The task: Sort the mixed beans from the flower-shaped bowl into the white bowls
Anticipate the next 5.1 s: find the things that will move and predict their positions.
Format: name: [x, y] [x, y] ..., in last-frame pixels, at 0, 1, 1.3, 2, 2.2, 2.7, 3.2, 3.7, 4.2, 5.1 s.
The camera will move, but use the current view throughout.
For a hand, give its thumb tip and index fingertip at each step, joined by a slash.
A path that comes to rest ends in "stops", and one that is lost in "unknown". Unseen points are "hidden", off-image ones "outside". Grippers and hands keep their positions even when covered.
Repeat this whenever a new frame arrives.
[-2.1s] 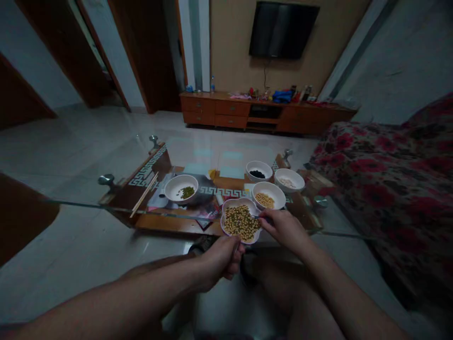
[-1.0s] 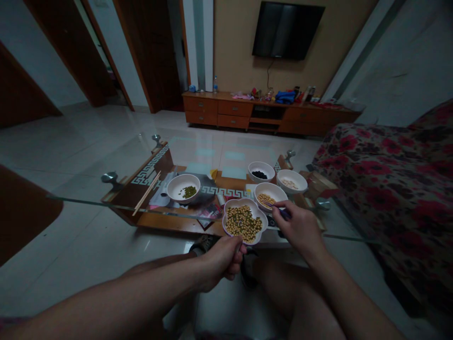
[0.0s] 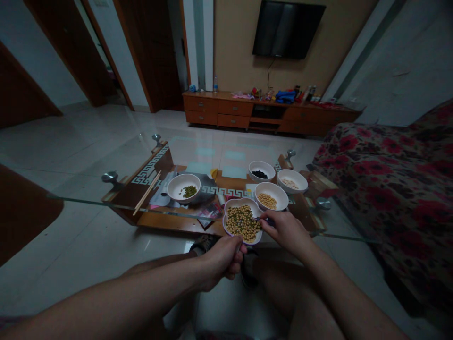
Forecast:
small metal spoon with purple handle: [258, 219] [268, 206] [274, 205] [254, 215] [253, 214] [254, 212] [275, 203] [258, 218] [257, 219] [277, 201]
right hand: [263, 221]/[261, 222] [269, 209]/[267, 207] [273, 206]/[272, 203] [256, 217]/[255, 217] [256, 217]/[255, 217] [257, 214]/[255, 213] [275, 204]/[275, 202] [262, 219]/[260, 221] [261, 220]/[259, 220] [278, 202]/[278, 201]

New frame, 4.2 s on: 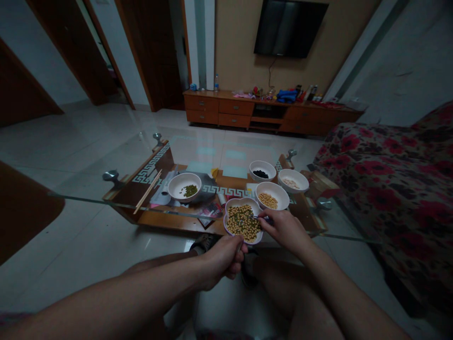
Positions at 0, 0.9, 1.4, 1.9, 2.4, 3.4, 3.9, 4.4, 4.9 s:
small metal spoon with purple handle: [258, 218] [277, 201] [260, 215] [259, 215] [270, 202] [248, 212] stops
right hand: [261, 219]/[259, 220] [279, 202]/[279, 200] [264, 217]/[262, 217] [263, 217]/[261, 217] [271, 206]/[269, 204] [251, 213]/[250, 212] stops

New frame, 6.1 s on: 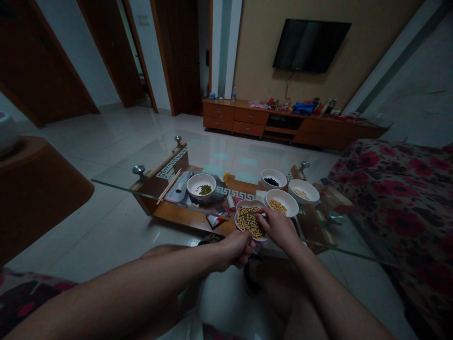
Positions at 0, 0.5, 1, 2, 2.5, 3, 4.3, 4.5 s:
small metal spoon with purple handle: [256, 213] [268, 206] [271, 214] [262, 214] [261, 214] [261, 214] [286, 206] [268, 209]
right hand: [259, 215]/[257, 213] [271, 209]/[269, 207] [272, 216]/[272, 215] [264, 216]/[263, 216] [264, 216]/[263, 216] [263, 216]/[263, 216] [286, 208]/[286, 207] [271, 212]/[269, 210]

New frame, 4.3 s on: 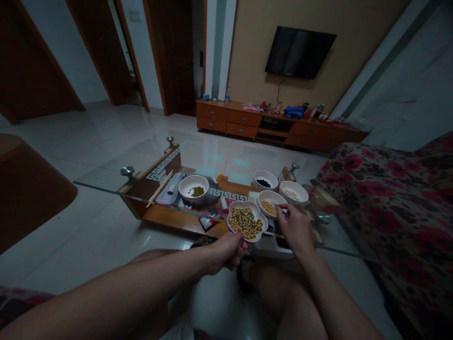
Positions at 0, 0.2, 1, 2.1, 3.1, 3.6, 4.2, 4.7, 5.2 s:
small metal spoon with purple handle: [277, 207] [260, 210] [256, 212] [278, 207] [260, 215] stops
right hand: [277, 209]/[277, 208] [263, 214]/[261, 212] [258, 215]/[259, 215] [278, 209]/[278, 208] [263, 217]/[261, 215] stops

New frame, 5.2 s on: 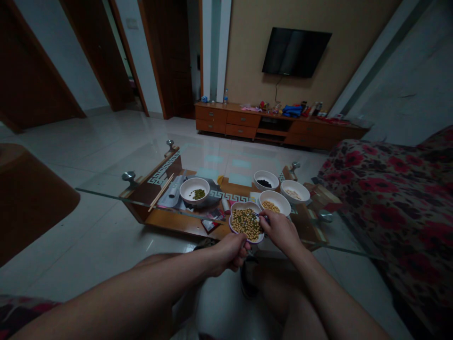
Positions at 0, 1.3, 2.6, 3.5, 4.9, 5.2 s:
small metal spoon with purple handle: [258, 215] [282, 208] [261, 216] stops
right hand: [261, 217]/[260, 216] [283, 209]/[282, 207] [263, 218]/[262, 218] stops

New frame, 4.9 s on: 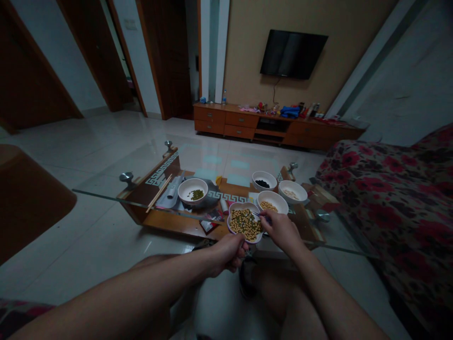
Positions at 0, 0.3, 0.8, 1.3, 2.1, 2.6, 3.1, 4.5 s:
small metal spoon with purple handle: [258, 215] [257, 217] [257, 215] [257, 213] [284, 208] [267, 213] [260, 215] [258, 211]
right hand: [262, 217]/[260, 216] [260, 218]/[259, 218] [260, 218]/[259, 217] [261, 216]/[259, 214] [286, 209]/[287, 208] [268, 216]/[267, 214] [263, 218]/[261, 218] [262, 215]/[260, 213]

